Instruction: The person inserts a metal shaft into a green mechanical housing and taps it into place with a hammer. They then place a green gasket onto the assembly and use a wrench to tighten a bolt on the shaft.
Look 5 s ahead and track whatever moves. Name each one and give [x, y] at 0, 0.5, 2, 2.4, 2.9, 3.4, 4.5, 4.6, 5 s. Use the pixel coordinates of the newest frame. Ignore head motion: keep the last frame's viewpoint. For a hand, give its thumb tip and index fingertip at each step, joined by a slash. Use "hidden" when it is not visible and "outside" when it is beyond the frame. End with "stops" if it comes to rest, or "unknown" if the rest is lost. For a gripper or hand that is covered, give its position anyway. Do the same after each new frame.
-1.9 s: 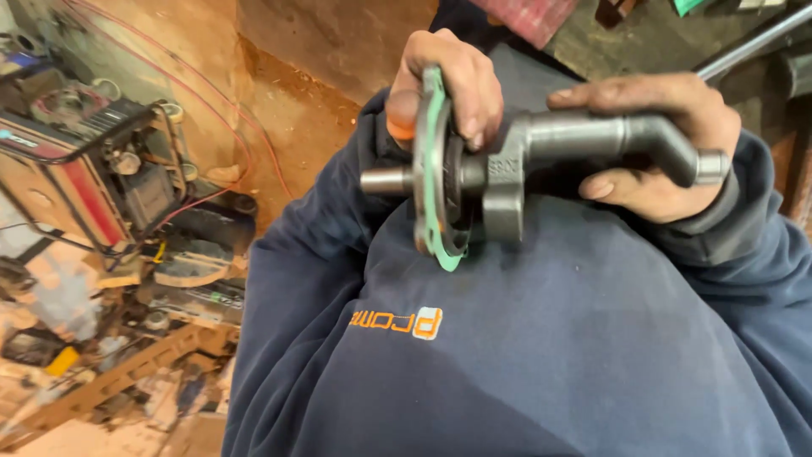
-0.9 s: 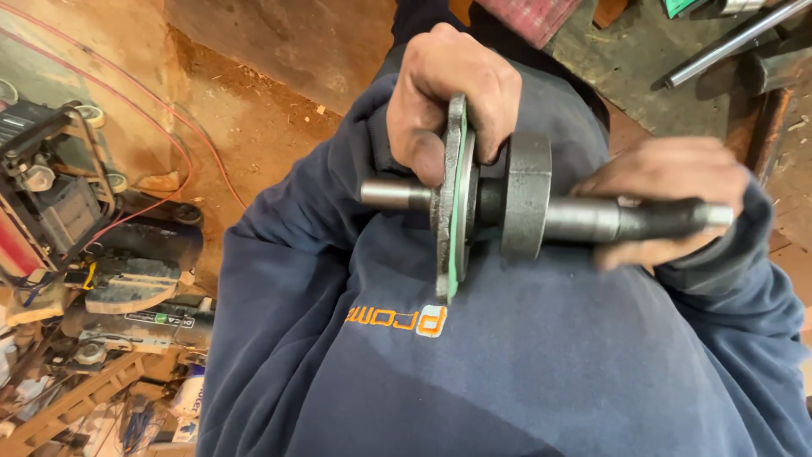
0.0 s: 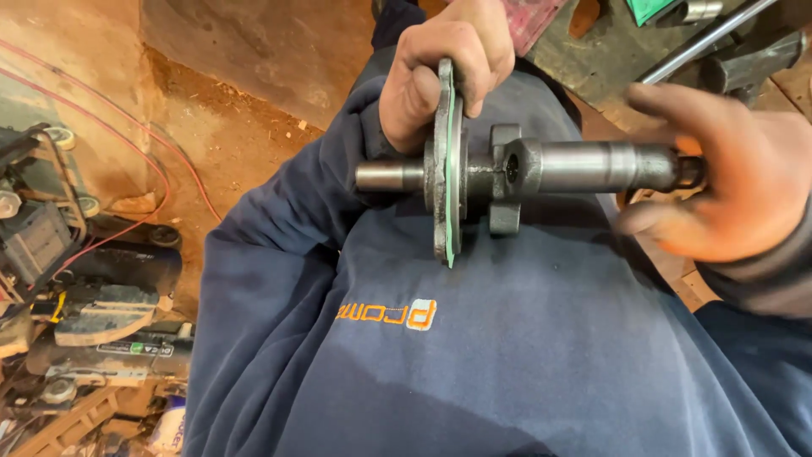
steel crankshaft with round cover and green gasket: [505, 175] [502, 173] [450, 143] [439, 134] [414, 112] [430, 176] [340, 252] [316, 234] [237, 172]
left hand: [414, 93]/[473, 110] [424, 94]/[470, 107] [380, 53]/[418, 83] [359, 41]/[394, 81] [365, 21]/[378, 53] [385, 164]/[388, 155] [319, 254]/[312, 241] [288, 228]/[285, 218] [190, 148]/[202, 135]
right hand: [599, 215]/[624, 130] [579, 165]/[576, 134] [504, 131]/[517, 57] [499, 154]/[487, 111] [435, 136]/[426, 91] [442, 170]/[443, 135] [367, 271]/[375, 219] [347, 253]/[354, 214] [266, 188]/[290, 180]

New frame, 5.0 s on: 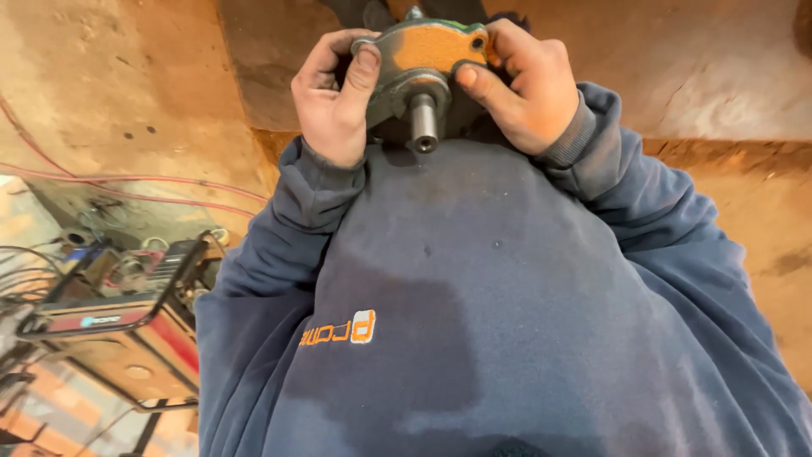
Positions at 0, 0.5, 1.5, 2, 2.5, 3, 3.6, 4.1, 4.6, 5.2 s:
steel crankshaft with round cover and green gasket: [421, 66] [400, 51] [392, 36] outside [377, 13] [392, 5] outside outside outside outside
left hand: [370, 49]/[373, 38] [341, 30]/[353, 19] [342, 47]/[345, 38] [339, 47]/[333, 23] outside outside outside outside outside outside
right hand: [459, 69]/[481, 54] [432, 57]/outside [437, 76]/[445, 20] [424, 53]/[443, 15] [397, 83]/[404, 39] [416, 74]/[440, 30] outside outside outside outside

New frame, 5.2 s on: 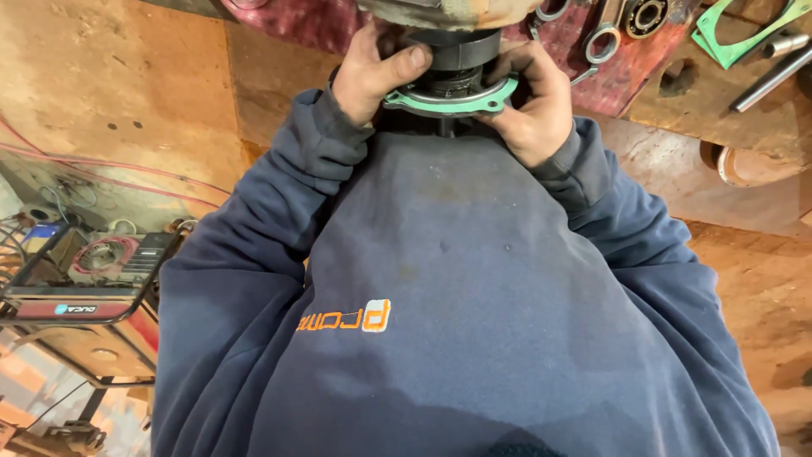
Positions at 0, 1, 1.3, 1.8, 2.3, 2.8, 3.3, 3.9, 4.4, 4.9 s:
steel crankshaft with round cover and green gasket: [449, 66] [444, 58] [441, 54] [439, 54] [441, 55] [449, 63] [434, 79] [433, 60] [442, 52] [436, 52]
left hand: [422, 58]/[434, 5] [397, 55]/outside [394, 44]/outside [390, 41]/outside [382, 40]/outside [449, 84]/[450, 39] [434, 62]/[443, 67] [452, 56]/[463, 54] [466, 65]/[468, 55] [451, 93]/[452, 83]
right hand: [471, 103]/[497, 79] [472, 78]/[494, 30] [473, 65]/[490, 10] [468, 59]/[484, 8] [476, 53]/outside [477, 51]/outside [517, 50]/[509, 4] [500, 70]/outside [491, 68]/outside [483, 104]/[497, 18]

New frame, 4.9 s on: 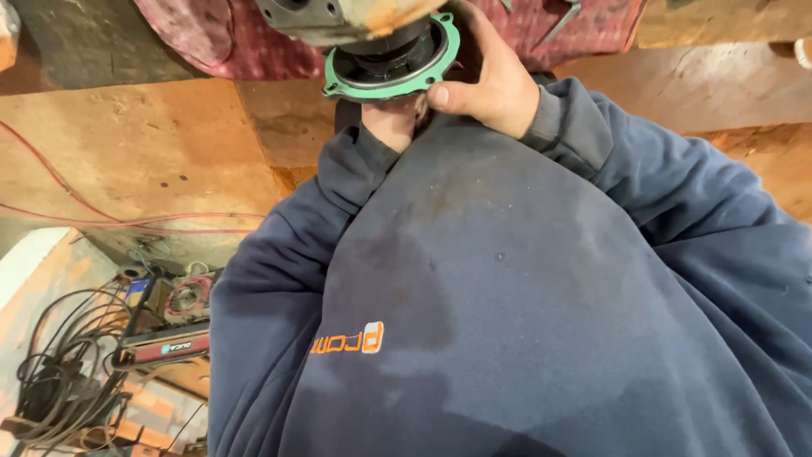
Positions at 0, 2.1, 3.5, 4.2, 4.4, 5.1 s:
steel crankshaft with round cover and green gasket: [391, 53] [453, 136] [461, 132] [471, 131] [475, 128] [489, 128]
metal connecting rod: [565, 15] [628, 1] [534, 94] [553, 82] [564, 87] [560, 89]
left hand: [424, 84]/[423, 73] [486, 168]/[477, 136] [469, 160]/[464, 130] [465, 147]/[470, 128] [475, 150]/[475, 130] [476, 142]/[488, 126]
right hand: [437, 100]/[436, 3] outside [575, 112]/[610, 80] outside/[523, 10] [551, 53]/[494, 55] [520, 66]/[489, 87]

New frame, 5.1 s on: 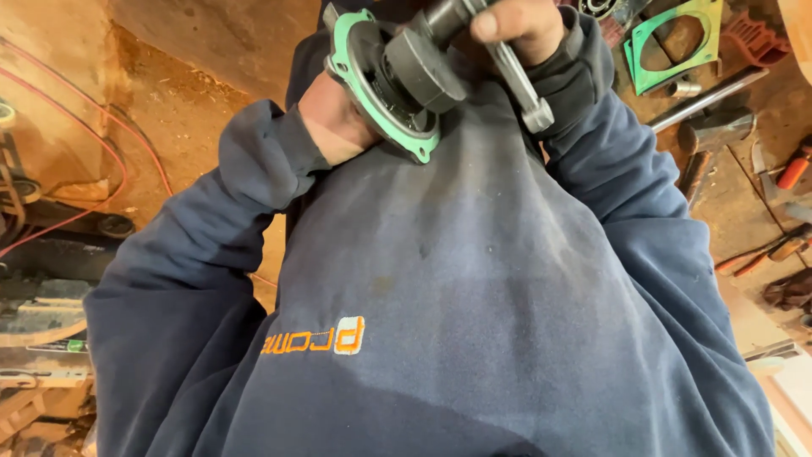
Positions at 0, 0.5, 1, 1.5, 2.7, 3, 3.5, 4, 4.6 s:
steel crankshaft with round cover and green gasket: [416, 74] [413, 77] [386, 55] [371, 11] outside [373, 16] [348, 61] [345, 58] [346, 49]
metal connecting rod: [506, 63] [475, 67] [448, 44] outside outside outside [398, 27] [389, 32] [400, 26]
left hand: [397, 77]/[416, 73] [396, 76]/[414, 64] [400, 114]/[403, 61] [390, 86]/[392, 50] [396, 21]/outside [380, 92]/[381, 30] [371, 124]/[361, 67] [363, 120]/[359, 71] [361, 119]/[355, 68]
right hand: [478, 26]/[438, 31] [452, 46]/[432, 42] [423, 3]/outside [511, 15]/outside outside [460, 4]/outside [428, 57]/[414, 6] [437, 118]/[425, 42] [448, 103]/[444, 47]

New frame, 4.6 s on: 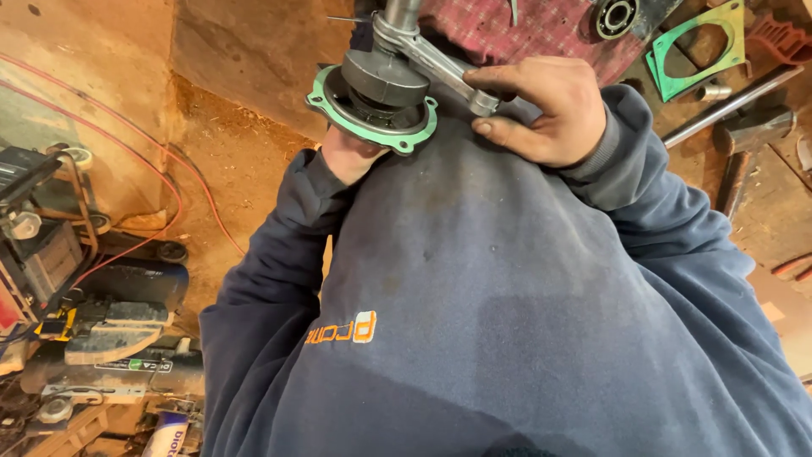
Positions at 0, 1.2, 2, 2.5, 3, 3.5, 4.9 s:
steel crankshaft with round cover and green gasket: [383, 83] [383, 94] [388, 94] [401, 93] [411, 100] [422, 106] [430, 109]
metal connecting rod: [435, 63] [450, 64] [398, 36] [413, 36] [426, 40] [438, 45] [445, 54]
metal connecting rod: [514, 9] [514, 9] [545, 23] [567, 32] [538, 46] [532, 82] [528, 89]
left hand: [398, 144]/[391, 99] [401, 145]/[402, 108] [400, 146]/[401, 103] [394, 123]/[406, 91] [387, 106]/[408, 90] [374, 86]/[410, 90] [406, 139]/[415, 120]
right hand: [480, 126]/[475, 78] [519, 101]/[502, 56] unknown

